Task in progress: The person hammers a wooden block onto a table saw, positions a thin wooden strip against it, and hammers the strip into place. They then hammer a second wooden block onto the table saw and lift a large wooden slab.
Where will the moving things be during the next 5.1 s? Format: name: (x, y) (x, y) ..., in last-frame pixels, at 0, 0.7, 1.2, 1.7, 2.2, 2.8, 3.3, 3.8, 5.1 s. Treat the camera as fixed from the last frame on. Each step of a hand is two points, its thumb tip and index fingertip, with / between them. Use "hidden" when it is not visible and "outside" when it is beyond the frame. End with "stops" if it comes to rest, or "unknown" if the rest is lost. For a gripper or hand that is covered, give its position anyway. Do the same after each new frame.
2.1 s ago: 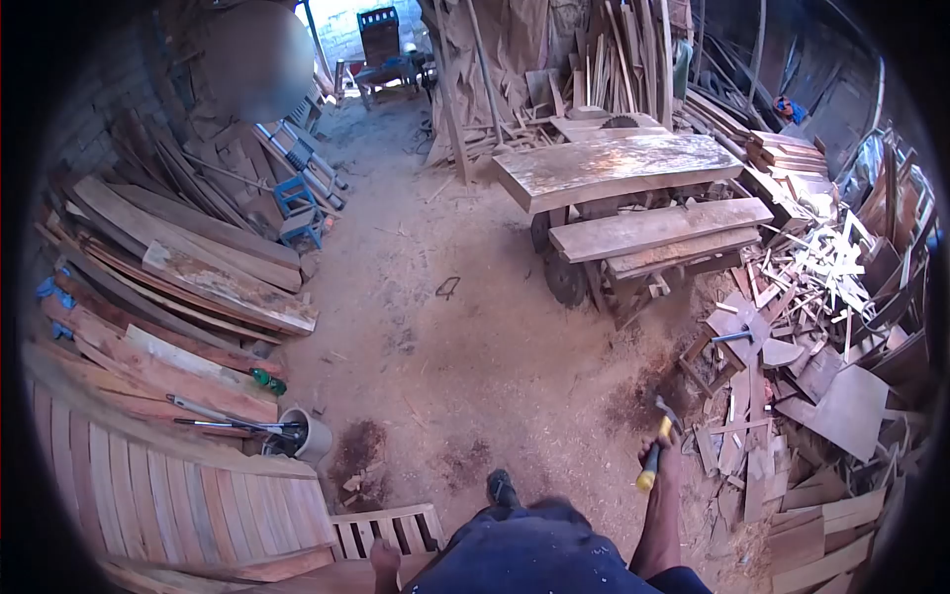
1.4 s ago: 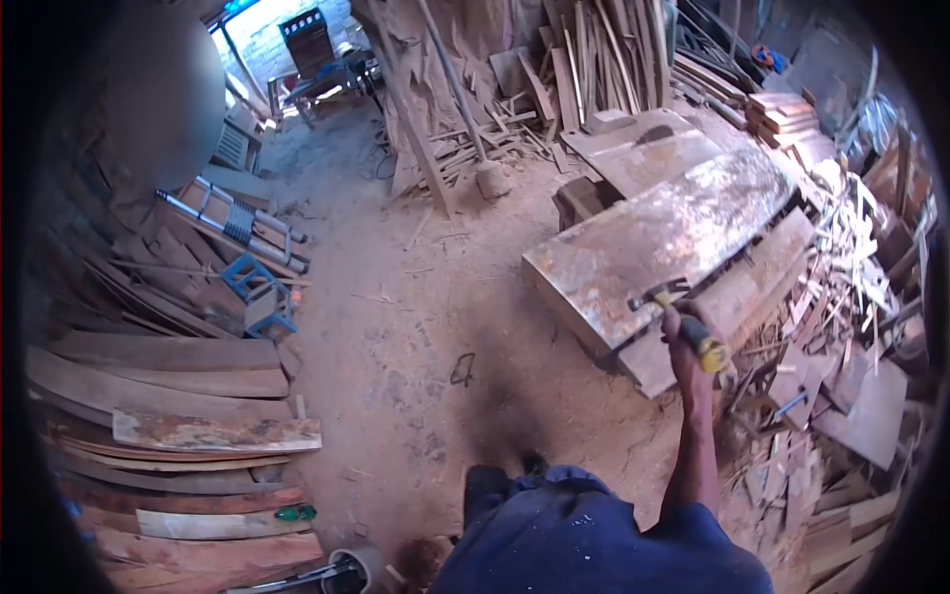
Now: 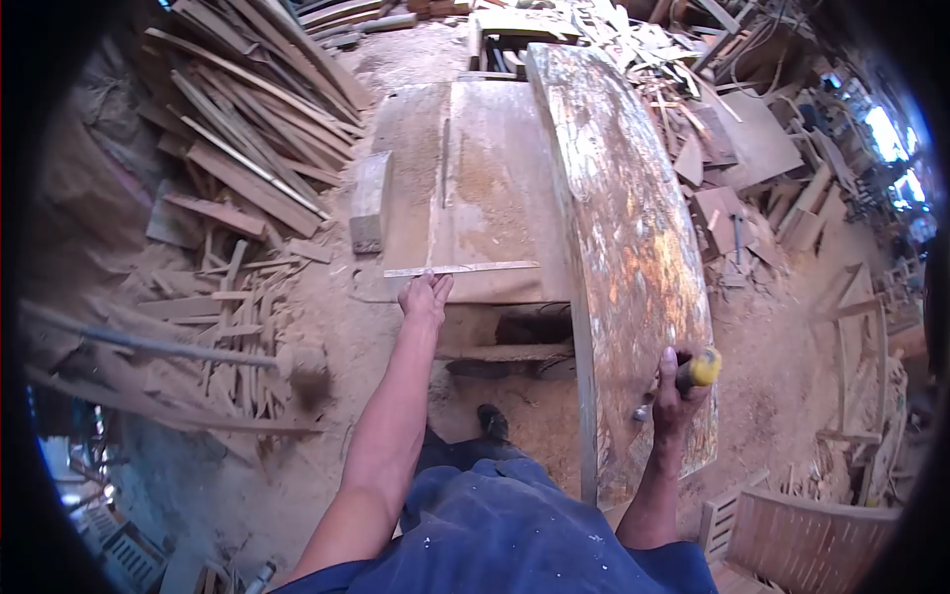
yellow and black claw hammer: (675, 389) (358, 218) (347, 214) (351, 213) (340, 218) (325, 204) (316, 200) (315, 201) (346, 214)
thick wooden block: (370, 202) (370, 202) (370, 202) (370, 202) (370, 202) (370, 202) (370, 202) (370, 202) (322, 295)
left hand: (427, 273)/(428, 275) (360, 258)/(348, 237) (360, 261)/(351, 236) (363, 257)/(350, 236) (369, 260)/(355, 239) (364, 257)/(351, 237) (364, 257)/(351, 238) (361, 255)/(348, 236) (310, 291)/(307, 289)
right hand: (668, 351)/(670, 354) (350, 198)/(355, 204) (337, 192)/(344, 192) (343, 194)/(351, 194) (330, 203)/(338, 199) (315, 172)/(322, 178) (303, 172)/(314, 181) (308, 175)/(317, 184) (326, 159)/(337, 169)

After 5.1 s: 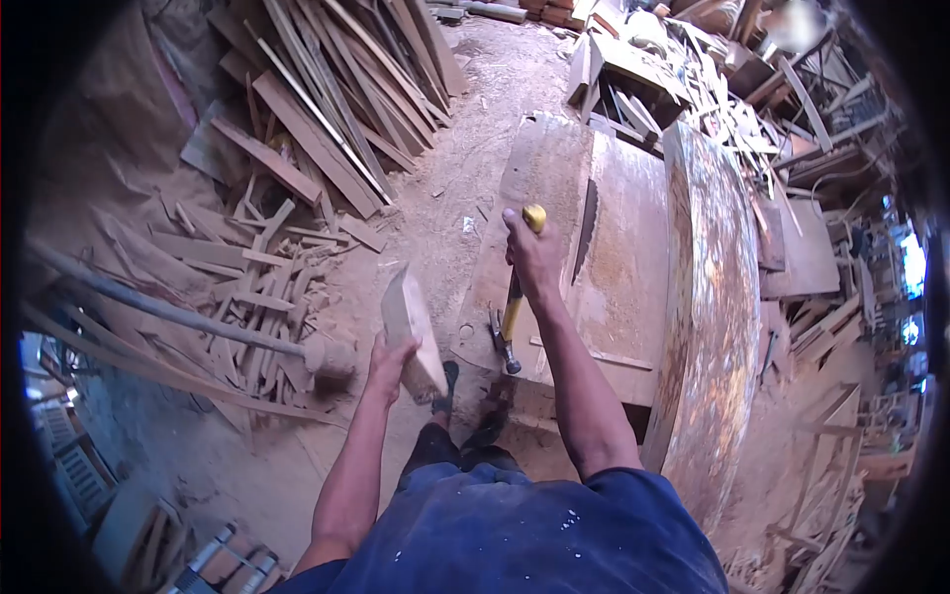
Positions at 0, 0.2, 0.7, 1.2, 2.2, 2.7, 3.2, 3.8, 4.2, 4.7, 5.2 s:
yellow and black claw hammer: (515, 297) (497, 279) (494, 294) (499, 329) (526, 328) (482, 313) (499, 334) (520, 322) (584, 330) (526, 305) (576, 343)
thick wooden block: (414, 336) (392, 387) (354, 434) (359, 448) (281, 401) hidden hidden hidden hidden hidden hidden
left hand: (415, 341)/(401, 328) (394, 391)/(380, 378) (363, 437)/(341, 429) (370, 454)/(345, 442) (278, 390)/(267, 393) (266, 381)/(269, 387) (461, 334)/(473, 310) (397, 281)/(404, 274) (288, 299)/(292, 303) (273, 305)/(277, 322) (256, 299)/(265, 299)
right hand: (504, 215)/(514, 234) (482, 194)/(492, 210) (523, 220)/(511, 247) (531, 276)/(518, 298) (603, 323)/(579, 318) (545, 309)/(521, 315) (579, 372)/(546, 369) (622, 319)/(582, 325) (676, 323)/(654, 307) (557, 255)/(545, 263) (573, 355)/(620, 352)

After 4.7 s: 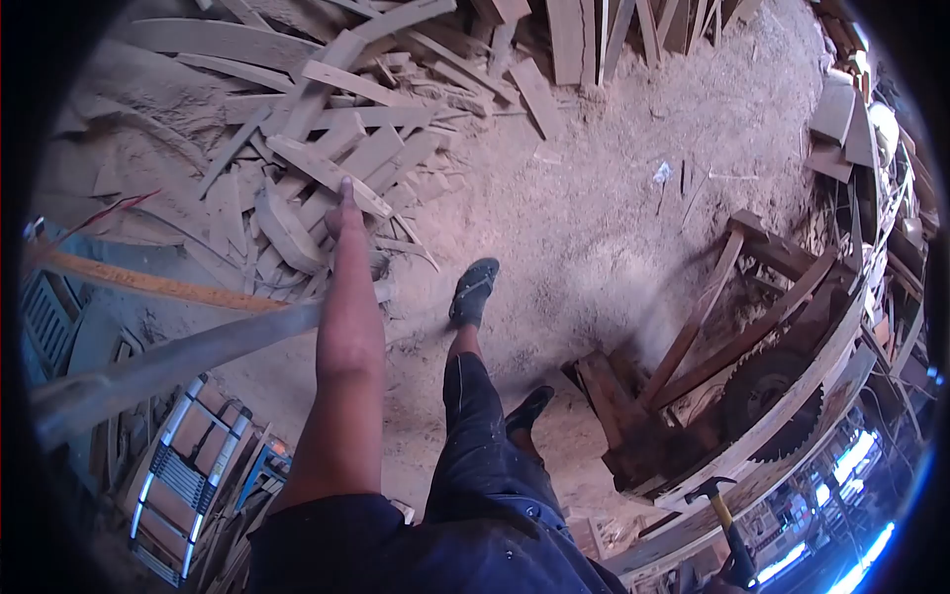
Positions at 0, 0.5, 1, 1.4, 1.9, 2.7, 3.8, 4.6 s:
yellow and black claw hammer: (729, 527) (718, 537) (669, 517) (674, 531) (667, 573) (668, 563) stops
pale wooden batten with nails: (330, 174) (339, 211) outside outside (745, 530) (761, 464) (750, 449) (747, 450)
left hand: (346, 184)/(343, 208) (327, 213)/(345, 207) outside outside (723, 546)/(727, 528) (741, 485)/(750, 463) (732, 471)/(721, 457) (741, 464)/(728, 447)
right hand: (764, 573)/(761, 543) (716, 574)/(727, 558) (652, 547)/(642, 534) (658, 539)/(656, 536) (658, 574)/(656, 570) (661, 563)/(663, 559) (662, 562)/(664, 560) (695, 552)/(704, 547)

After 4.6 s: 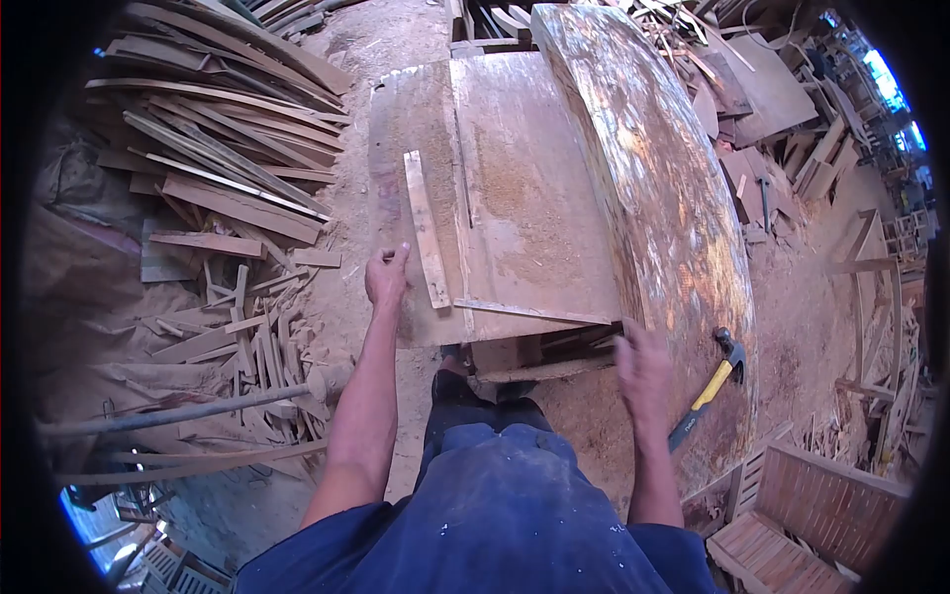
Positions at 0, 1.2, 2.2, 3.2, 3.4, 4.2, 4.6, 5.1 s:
pale wooden batten with nails: (426, 230) (345, 247) (360, 247) (321, 226) (317, 227) (306, 235) (315, 222) (416, 171)
thin wooden strip: (531, 313) (453, 305) hidden (417, 207) (373, 205) (421, 118) (382, 185) (522, 232)
left hand: (410, 244)/(399, 255) (344, 235)/(336, 226) (365, 243)/(351, 228) (327, 222)/(322, 212) (322, 220)/(317, 210) (307, 228)/(305, 220) (318, 215)/(311, 206) (424, 159)/(411, 152)
right hand: (623, 346)/(633, 327) (465, 317)/(461, 294) (419, 296)/(416, 270) (410, 228)/(416, 204) (375, 227)/(377, 203) (405, 137)/(417, 122) (404, 203)/(397, 186) (531, 239)/(520, 222)

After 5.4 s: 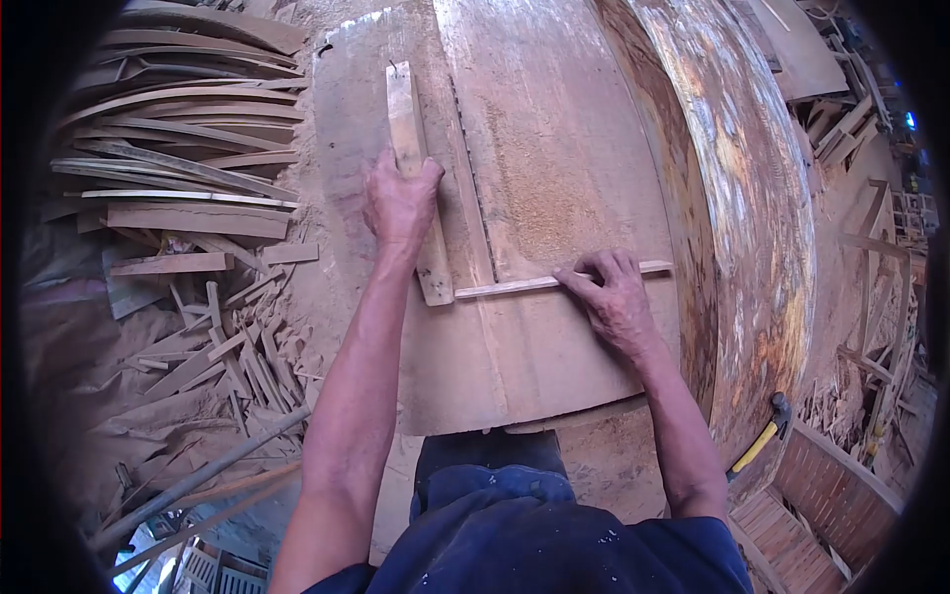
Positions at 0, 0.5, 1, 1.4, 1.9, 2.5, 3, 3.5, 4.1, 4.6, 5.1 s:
left hand: (431, 162)/(401, 149) (441, 180)/(397, 147) stops
right hand: (582, 290)/(559, 272) (579, 284)/(555, 264) (562, 289)/(539, 268) (540, 293)/(518, 270) stops

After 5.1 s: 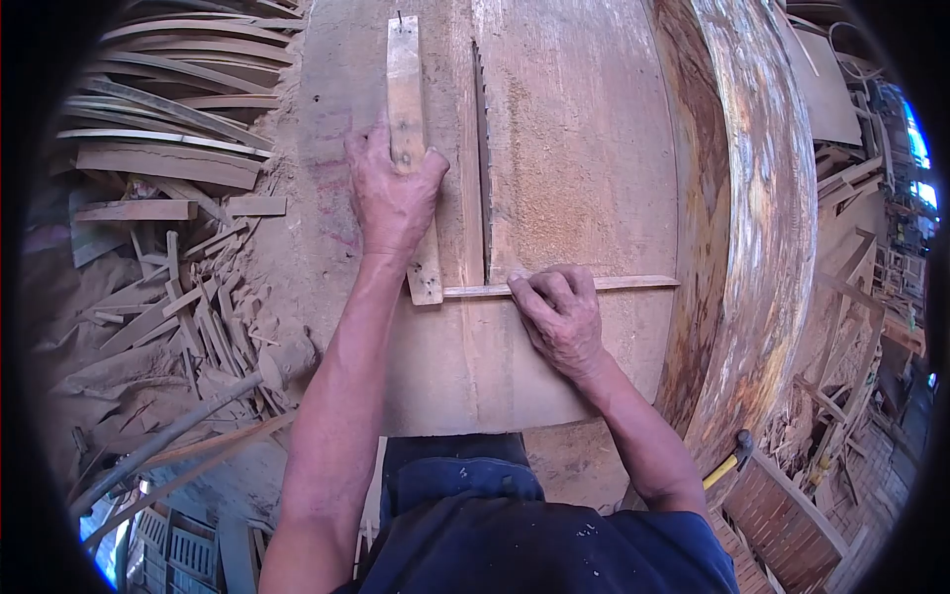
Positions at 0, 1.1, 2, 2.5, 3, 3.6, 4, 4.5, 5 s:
yellow and black claw hammer: (717, 472) (700, 491) (481, 403) (439, 386) (479, 464) (452, 395) (454, 361) (490, 411) (502, 408)
left hand: (437, 155)/(396, 115) (436, 150)/(384, 126) (439, 150)/(389, 121) (432, 135)/(389, 107) (432, 127)/(392, 101) (428, 126)/(392, 102) (434, 127)/(393, 101) (430, 121)/(386, 95) (430, 126)/(386, 103)
right hand: (527, 307)/(515, 281) (703, 468)/(732, 467) (475, 428)/(504, 393) (444, 414)/(459, 369) (448, 465)/(466, 450) (452, 412)/(458, 376) (459, 396)/(461, 370) (496, 419)/(476, 391) (576, 321)/(578, 292)

